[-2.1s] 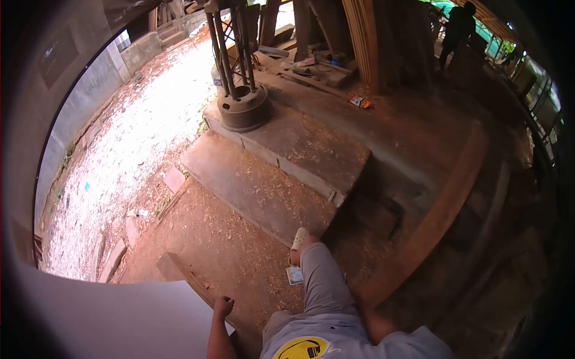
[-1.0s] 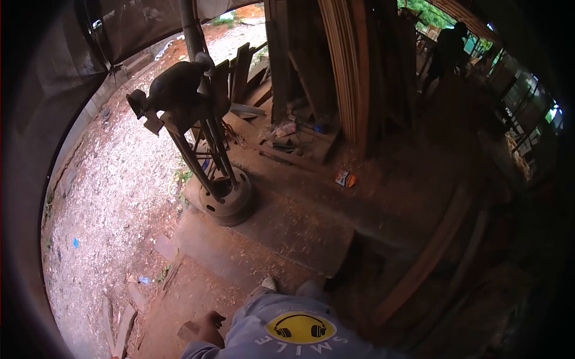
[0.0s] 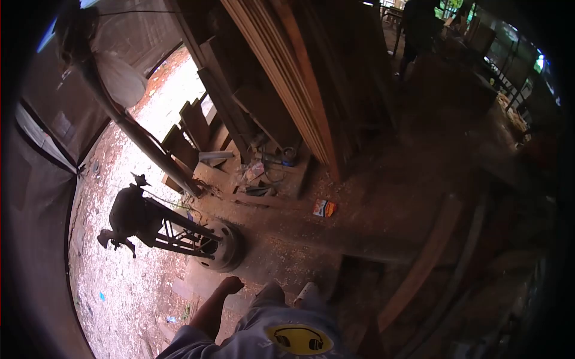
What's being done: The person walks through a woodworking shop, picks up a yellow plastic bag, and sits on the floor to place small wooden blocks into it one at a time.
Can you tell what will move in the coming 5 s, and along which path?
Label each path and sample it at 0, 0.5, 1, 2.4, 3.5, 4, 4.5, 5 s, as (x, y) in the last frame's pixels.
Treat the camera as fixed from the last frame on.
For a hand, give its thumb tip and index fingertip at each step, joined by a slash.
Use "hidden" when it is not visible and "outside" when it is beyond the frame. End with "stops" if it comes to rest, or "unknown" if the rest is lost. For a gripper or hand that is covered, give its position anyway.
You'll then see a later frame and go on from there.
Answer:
left hand: (244, 287)/(237, 286) (247, 275)/(241, 279) (285, 239)/(279, 239) (386, 118)/(382, 120) (425, 99)/(423, 99) (450, 95)/(448, 96) (458, 97)/(456, 97) (485, 105)/(483, 105)
right hand: (356, 302)/(355, 305) (357, 297)/(354, 301) (352, 321)/(349, 322) (441, 148)/(438, 151) (481, 107)/(480, 108) (485, 109)/(485, 110) (483, 135)/(482, 136) (500, 131)/(499, 133)

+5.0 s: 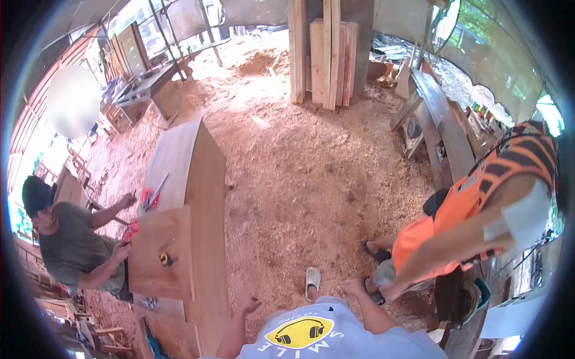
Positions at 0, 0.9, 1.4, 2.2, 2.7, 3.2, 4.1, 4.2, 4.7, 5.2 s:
left hand: (260, 302)/(257, 303) (266, 191)/(262, 194) (250, 149)/(248, 153) (214, 114)/(216, 118) (179, 113)/(182, 115) (163, 130)/(166, 132) (124, 154)/(126, 158) (123, 152)/(125, 155) (115, 149)/(116, 150) (101, 149)/(101, 151)
right hand: (340, 288)/(341, 289) (349, 188)/(348, 190) (315, 131)/(315, 133) (247, 92)/(247, 93) (214, 94)/(216, 95) (170, 102)/(171, 103) (143, 120)/(145, 121) (141, 120)/(142, 121) (118, 118)/(118, 120) (122, 119)/(123, 120)

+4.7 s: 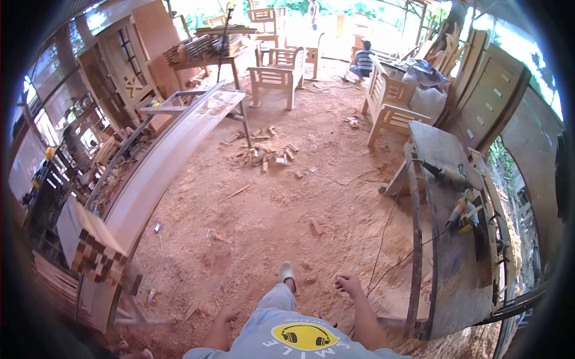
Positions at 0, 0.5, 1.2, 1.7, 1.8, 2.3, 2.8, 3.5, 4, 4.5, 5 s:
left hand: (239, 312)/(237, 316) (257, 223)/(253, 226) (260, 230)/(254, 235) (267, 218)/(264, 224) (268, 217)/(265, 223) (261, 220)/(258, 225) (266, 226)/(264, 233) (275, 207)/(270, 214) stops
right hand: (339, 279)/(337, 279) (357, 252)/(356, 256) (359, 61)/(351, 74) (354, 49)/(356, 61) (352, 47)/(354, 60) (350, 46)/(353, 58) (310, 110)/(309, 115) (345, 195)/(348, 198) (338, 193)/(341, 196) (341, 194)/(343, 198) (346, 195)/(347, 199)

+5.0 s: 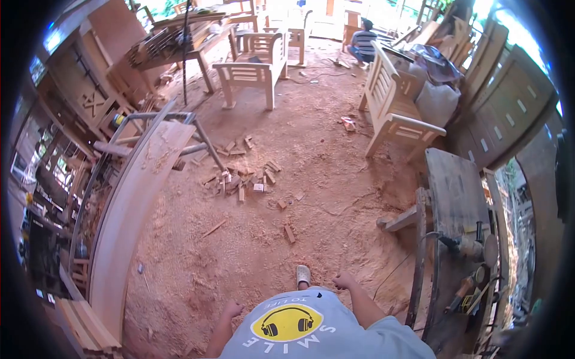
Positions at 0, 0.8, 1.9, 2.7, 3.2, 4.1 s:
left hand: (244, 306)/(241, 310) (260, 277)/(256, 281) (268, 181)/(264, 186) (292, 105)/(289, 110) (289, 89)/(287, 92) (297, 62)/(296, 66)
right hand: (333, 280)/(334, 283) (349, 274)/(350, 277) (356, 168)/(356, 172) (401, 25)/(400, 32) (339, 64)/(342, 68) (318, 45)/(319, 46)

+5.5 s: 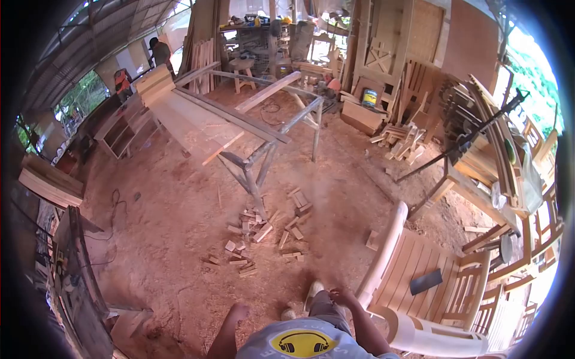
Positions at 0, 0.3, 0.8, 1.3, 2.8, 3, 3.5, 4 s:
left hand: (250, 309)/(248, 313) (280, 261)/(278, 265) (299, 207)/(294, 209) (325, 172)/(322, 175) (338, 152)/(335, 156) (336, 156)/(333, 160) (342, 154)/(341, 156) (339, 161)/(337, 165)
right hand: (330, 295)/(331, 293) (351, 258)/(351, 260) (387, 212)/(385, 215) (391, 196)/(390, 200) (396, 157)/(395, 160) stops

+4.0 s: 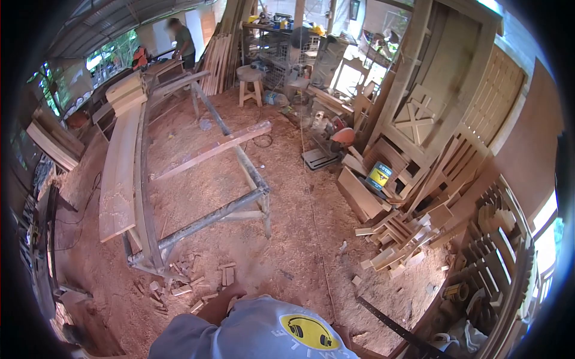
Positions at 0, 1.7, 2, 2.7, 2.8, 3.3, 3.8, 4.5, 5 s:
left hand: (243, 294)/(240, 297) (300, 190)/(297, 193) (303, 157)/(301, 161) (274, 117)/(270, 119) (271, 122)/(268, 125) (254, 95)/(254, 96) (262, 88)/(263, 88) (267, 76)/(267, 76) (290, 34)/(289, 33)
right hand: (332, 319)/(331, 321) (347, 258)/(346, 260) (351, 215)/(350, 218) (320, 109)/(320, 113) (315, 111)/(315, 114) (310, 89)/(310, 91) (312, 33)/(312, 34) (321, 24)/(323, 25) (329, 33)/(329, 34)

